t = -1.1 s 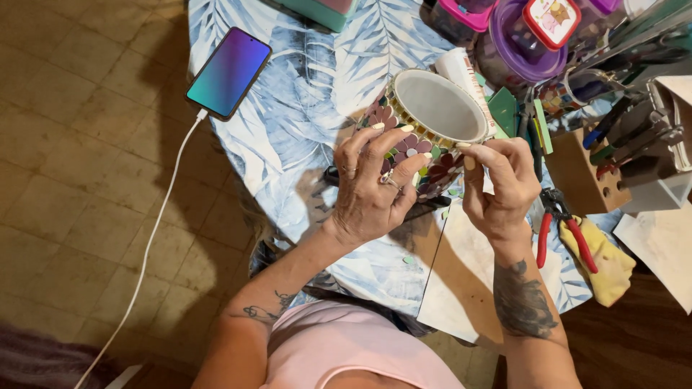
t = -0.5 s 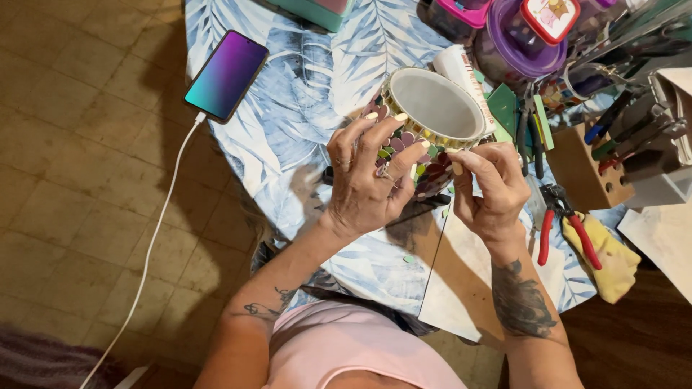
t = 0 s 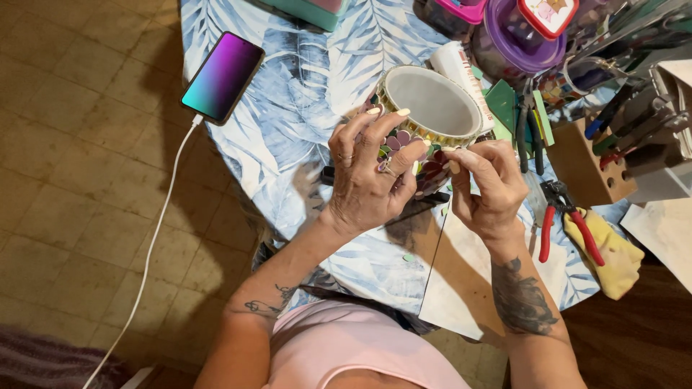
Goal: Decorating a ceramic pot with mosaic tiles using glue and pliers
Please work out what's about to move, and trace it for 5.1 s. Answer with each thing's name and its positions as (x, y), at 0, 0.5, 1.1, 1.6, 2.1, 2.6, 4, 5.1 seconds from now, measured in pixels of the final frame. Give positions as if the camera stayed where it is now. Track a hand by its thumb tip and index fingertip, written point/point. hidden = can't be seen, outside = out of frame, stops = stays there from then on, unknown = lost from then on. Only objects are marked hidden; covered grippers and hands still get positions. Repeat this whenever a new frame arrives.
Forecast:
ceramic pot with flower mosaic: (419, 128) (420, 127) (420, 127) (422, 128) (424, 129) (434, 132) (427, 118) (430, 117)
left hand: (407, 161)/(422, 145) (410, 161)/(422, 146) (407, 158)/(424, 144) (408, 155)/(426, 133) (417, 156)/(429, 125) (371, 194)/(374, 162) (405, 165)/(423, 147) (416, 152)/(429, 139)
right hand: (458, 159)/(451, 154) (454, 161)/(445, 155) (447, 165)/(437, 158) (449, 167)/(441, 158) (444, 169)/(445, 160) (428, 291)/(422, 285) (432, 179)/(436, 158) (434, 177)/(436, 160)

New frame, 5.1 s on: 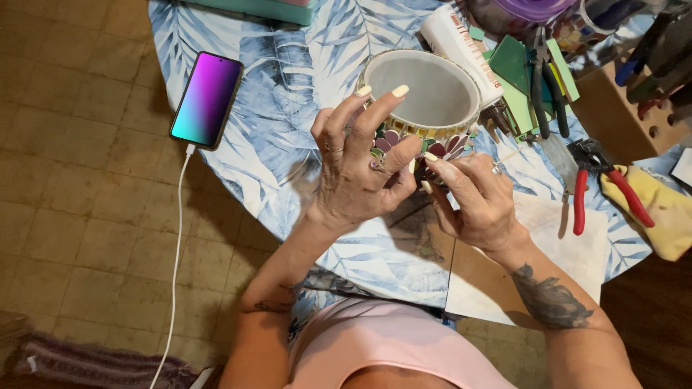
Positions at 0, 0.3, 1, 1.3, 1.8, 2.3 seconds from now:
right hand: (431, 179)/(431, 162) (436, 173)/(435, 156) (437, 169)/(433, 158) (439, 168)/(433, 158) (438, 164)/(437, 149) (440, 165)/(438, 149)

